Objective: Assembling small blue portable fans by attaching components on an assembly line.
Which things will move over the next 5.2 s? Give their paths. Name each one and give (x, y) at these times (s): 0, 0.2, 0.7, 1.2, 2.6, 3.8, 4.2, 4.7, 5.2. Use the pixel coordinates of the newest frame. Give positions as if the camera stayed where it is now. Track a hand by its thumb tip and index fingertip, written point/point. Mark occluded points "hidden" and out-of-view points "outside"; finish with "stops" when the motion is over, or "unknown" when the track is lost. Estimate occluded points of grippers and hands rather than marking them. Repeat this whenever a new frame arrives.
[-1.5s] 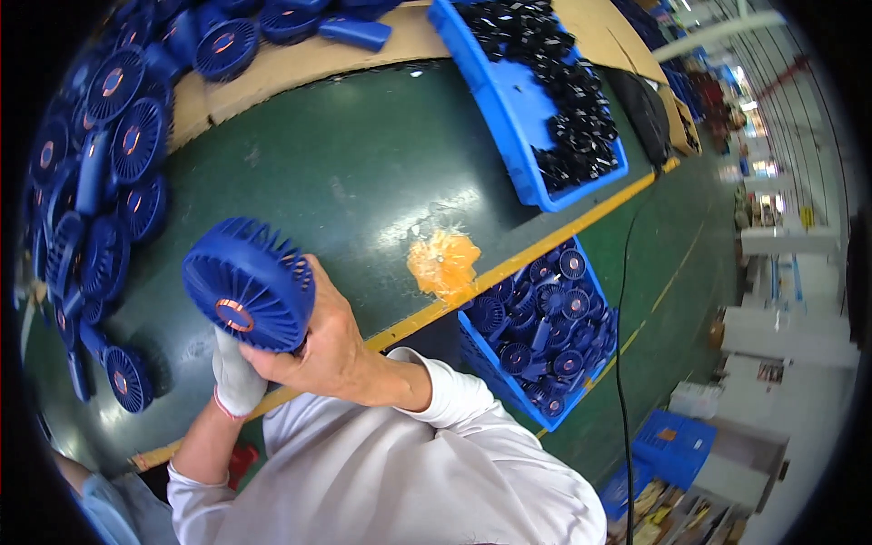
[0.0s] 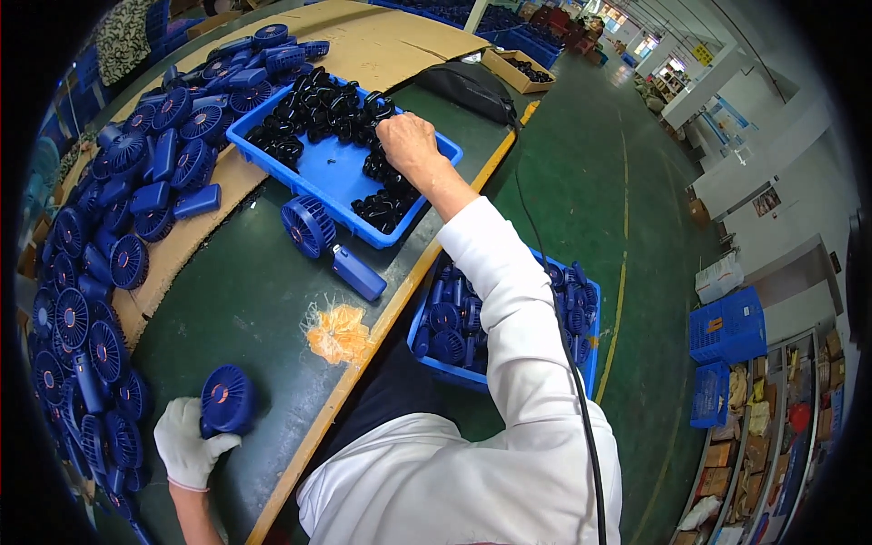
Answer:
blue portable fan: (225, 405) (255, 405) (275, 392) (222, 357) (177, 367) (295, 273) (306, 236) stops
blue portable fan: hidden hidden hidden hidden hidden hidden hidden (135, 435) (235, 390)
small black plastic clip: hidden (361, 130) (373, 125) (381, 117) (219, 388) hidden hidden hidden hidden
left hand: (241, 443)/(197, 406) (271, 435)/(226, 407) (289, 414)/(255, 408) (249, 376)/(235, 393) (207, 393)/(207, 385) (272, 396)/(275, 380) (201, 437)/(182, 427) (150, 462)/(119, 445) (243, 420)/(213, 414)
right hand: (390, 140)/(389, 137) (365, 146)/(359, 139) (371, 122)/(378, 110) (377, 120)/(382, 117) (233, 433)/(215, 388) (318, 299)/(336, 283) (338, 245)/(349, 228) (355, 167)/(354, 158) (357, 163)/(366, 154)

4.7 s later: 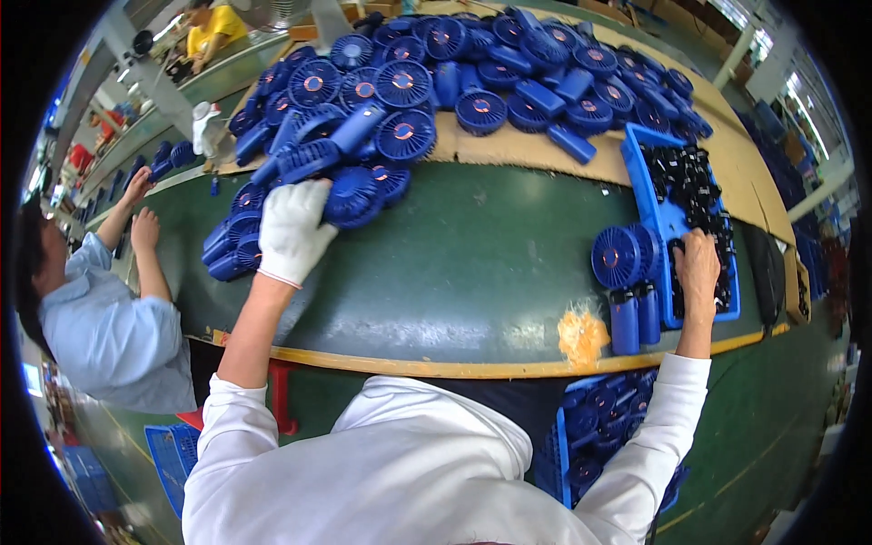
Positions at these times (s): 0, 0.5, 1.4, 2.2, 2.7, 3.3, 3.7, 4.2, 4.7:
blue portable fan: (347, 198) (475, 278) (470, 282) (458, 277) (499, 297) (553, 338) (598, 358) (587, 409) (607, 445)
small black plastic clip: hidden hidden (683, 223) (440, 328) (460, 332) hidden hidden hidden hidden
left hand: (328, 223)/(326, 185) (452, 299)/(433, 267) (453, 304)/(419, 290) (470, 340)/(459, 311) (488, 341)/(480, 331) (509, 340)/(508, 350) (522, 372)/(502, 364) unknown
right hand: (678, 249)/(684, 243) (678, 247)/(687, 248) (670, 225)/(675, 220) (444, 336)/(456, 325) (498, 329)/(473, 337) (508, 349)/(546, 313) (578, 380)/(550, 342) (558, 405)/(577, 392) (583, 445)/(597, 452)

